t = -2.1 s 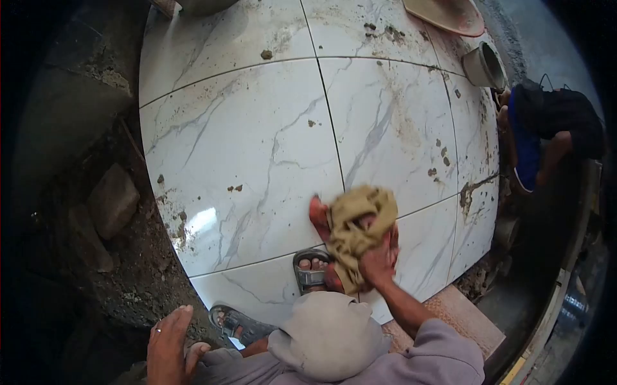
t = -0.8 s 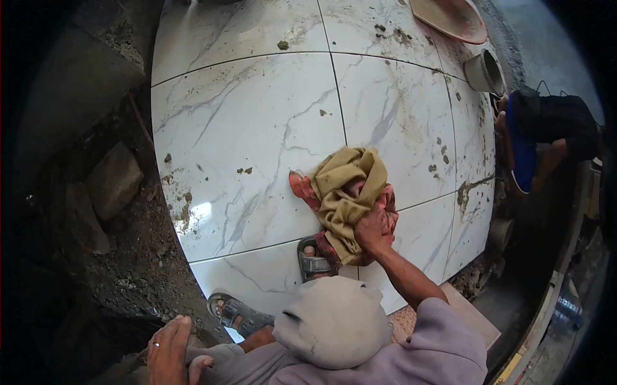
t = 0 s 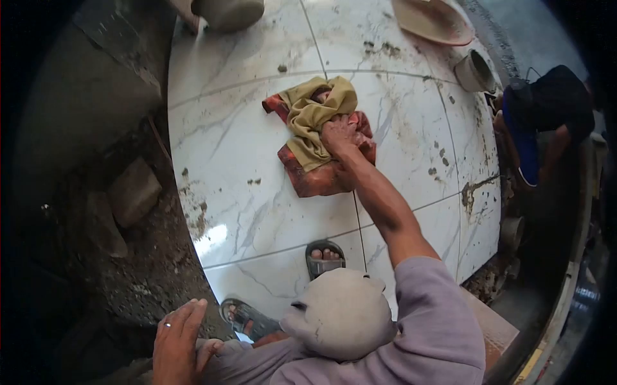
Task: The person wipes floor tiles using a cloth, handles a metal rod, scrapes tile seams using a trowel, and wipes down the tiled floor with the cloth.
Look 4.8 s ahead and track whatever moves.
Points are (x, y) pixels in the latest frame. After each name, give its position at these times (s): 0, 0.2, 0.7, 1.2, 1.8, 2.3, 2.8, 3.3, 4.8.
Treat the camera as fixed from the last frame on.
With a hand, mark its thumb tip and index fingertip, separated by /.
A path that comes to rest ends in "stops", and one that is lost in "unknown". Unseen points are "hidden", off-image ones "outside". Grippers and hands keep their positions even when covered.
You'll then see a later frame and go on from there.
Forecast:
olive and red cloth: (320, 133) (320, 154) (318, 132) (253, 214) stops
left hand: (216, 350)/(200, 306) (218, 358)/(205, 320) (217, 353)/(209, 316) (214, 288)/(207, 259) (219, 226)/(207, 203) (218, 224)/(205, 203) (225, 215)/(213, 198) (219, 222)/(206, 203) (188, 245)/(196, 217)
right hand: (326, 140)/(328, 135) (325, 160)/(326, 157) (319, 137)/(322, 135) (251, 211)/(246, 207) (140, 120)/(150, 106) (150, 109)/(156, 103) (154, 104)/(159, 96) (154, 115)/(156, 107) (219, 240)/(222, 240)

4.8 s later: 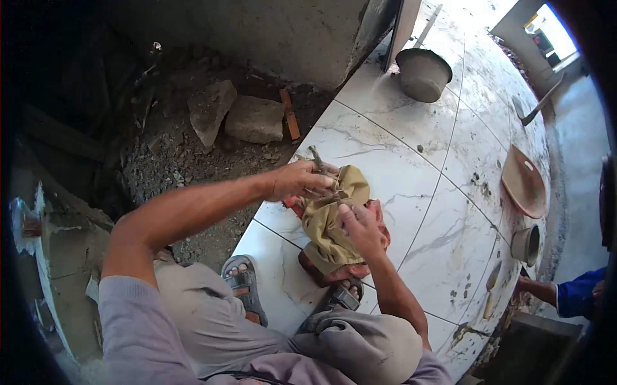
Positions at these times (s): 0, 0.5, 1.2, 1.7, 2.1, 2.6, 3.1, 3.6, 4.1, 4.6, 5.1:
olive and red cloth: (337, 229) (337, 229) (337, 229) (337, 229) (337, 229) (337, 229) (336, 219) (353, 221) (391, 244) (391, 244) (358, 222)
thin metal rod: (321, 171) (295, 200) (300, 225) (168, 176) (222, 198) (113, 287) hidden hidden hidden hidden hidden
wooden-handled hammer: (112, 320) (112, 320) (112, 320) (112, 320) (112, 320) (112, 320) (105, 309) (147, 305) (391, 228) (422, 234) (445, 233)
left hand: (329, 187)/(335, 179) (298, 182)/(312, 191) (303, 229)/(297, 241) (226, 236)/(227, 234) (238, 191)/(237, 196) (120, 284)/(114, 280) (113, 306)/(105, 305) (121, 258)/(111, 234) (367, 234)/(364, 197) (381, 244)/(379, 222) (340, 232)/(337, 224)
right hand: (343, 206)/(335, 209) (318, 193)/(321, 181) (377, 228)/(360, 258) (416, 266)/(408, 282) (416, 186)/(418, 180) (387, 228)/(388, 224) (375, 214)/(375, 211) (360, 217)/(359, 210) (318, 258)/(343, 200) (405, 240)/(408, 230) (442, 242)/(449, 232)

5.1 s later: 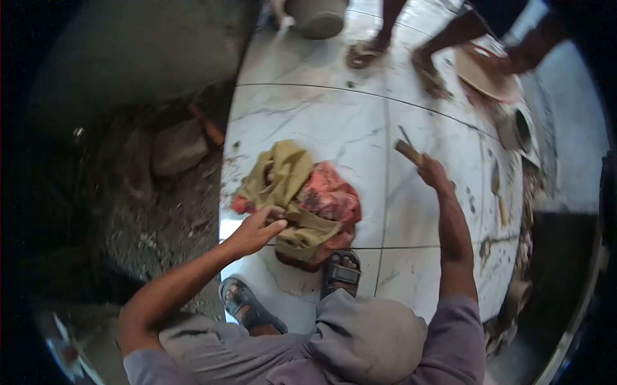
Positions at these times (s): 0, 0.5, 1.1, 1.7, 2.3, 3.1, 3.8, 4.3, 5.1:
olive and red cloth: (299, 202) (285, 206) (288, 205) (346, 204) (369, 148) (357, 188) (358, 176) (368, 181) (369, 240)
wooden-handled hammer: (416, 159) (414, 162) (413, 174) (413, 174) hidden hidden hidden hidden hidden
left hand: (284, 223)/(282, 213) (277, 225)/(274, 214) (268, 234)/(265, 221) (246, 244)/(253, 222) (191, 321)/(188, 295) (203, 298)/(198, 278) (205, 294)/(203, 276) (213, 274)/(207, 260) (224, 260)/(212, 244)
right hand: (419, 170)/(422, 156) (411, 172)/(416, 159) (336, 219)/(347, 186) (371, 222)/(378, 194) (377, 145)/(388, 140) (371, 200)/(372, 182) (375, 187)/(378, 169) (383, 192)/(385, 178) (389, 257)/(389, 242)

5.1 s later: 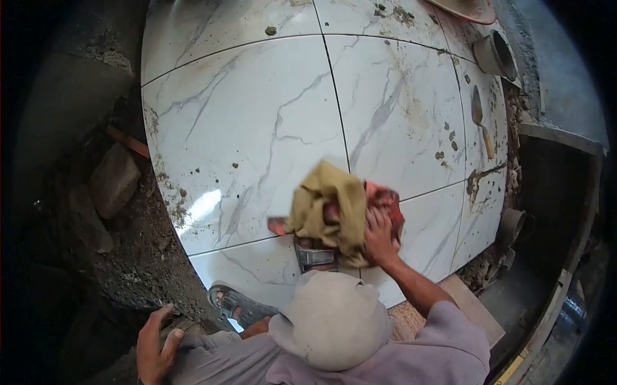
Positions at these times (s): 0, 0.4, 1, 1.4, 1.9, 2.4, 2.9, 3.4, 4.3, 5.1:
olive and red cloth: (337, 212) (312, 70) (366, 91) (163, 111) (310, 46) (118, 186) (254, 95) (172, 206) (209, 153) (239, 205)
left hand: (183, 332)/(169, 308) (175, 340)/(165, 317) (168, 355)/(161, 334) (170, 365)/(161, 344) (172, 373)/(161, 351) (173, 374)/(159, 351) outside/(169, 365) outside/(175, 370) outside/(181, 375) outside/(185, 374)
right hand: (364, 227)/(361, 210) (333, 79)/(334, 78) (380, 102)/(390, 90) (172, 106)/(172, 101) (323, 50)/(324, 47) (123, 166)/(121, 159) (271, 101)/(275, 90) (206, 171)/(201, 164) (254, 141)/(246, 127) (282, 207)/(265, 197)

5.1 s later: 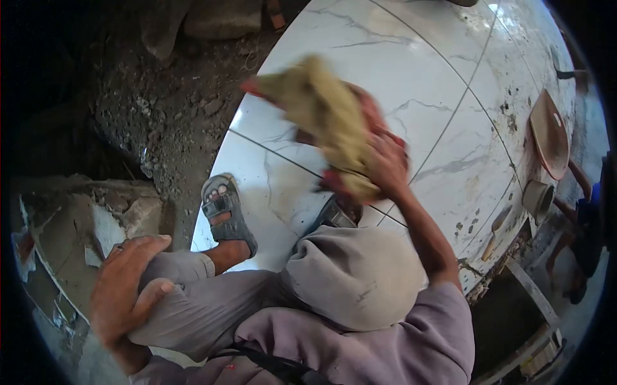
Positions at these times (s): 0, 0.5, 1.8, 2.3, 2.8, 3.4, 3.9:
olive and red cloth: (333, 130) (296, 141) (457, 187) (476, 235) (453, 221) (460, 176) (535, 195)
left hand: (175, 292)/(160, 244) (178, 304)/(165, 257) (432, 107)/(437, 91) (312, 25)/(315, 12) (445, 125)/(458, 121) (439, 124)/(465, 117) (435, 111)/(463, 117)
right hand: (364, 162)/(361, 143) (313, 161)/(304, 146) (438, 187)/(453, 175) (468, 233)/(474, 229) (445, 232)/(448, 230) (442, 196)/(451, 182) (540, 199)/(547, 188)

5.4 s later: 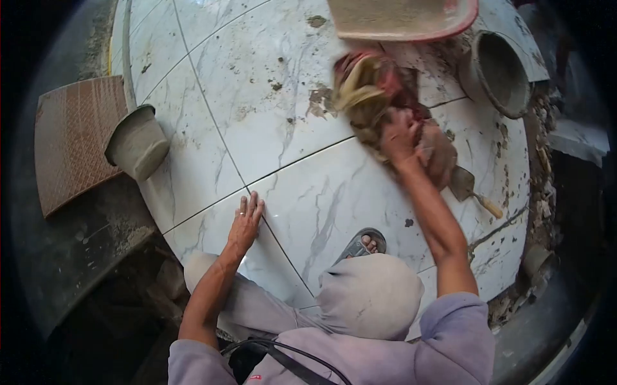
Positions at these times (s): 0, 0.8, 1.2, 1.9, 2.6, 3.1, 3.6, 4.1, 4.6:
olive and red cloth: (388, 114) (384, 71) (295, 171) (269, 136) (292, 132) (315, 116) (323, 116) (341, 102) (337, 99)
left hand: (253, 225)/(261, 201) (262, 230)/(263, 206) (263, 284)/(269, 241) (245, 280)/(249, 231) (246, 285)/(252, 241) (237, 292)/(245, 252) (236, 294)/(243, 254) (243, 293)/(250, 247) (253, 298)/(259, 255)
right hand: (379, 130)/(382, 121) (394, 81)/(386, 68) (286, 226)/(278, 218) (281, 177)/(281, 171) (296, 175)/(293, 171) (312, 154)/(305, 142) (323, 136)/(319, 128) (338, 130)/(330, 117) (334, 136)/(330, 120)

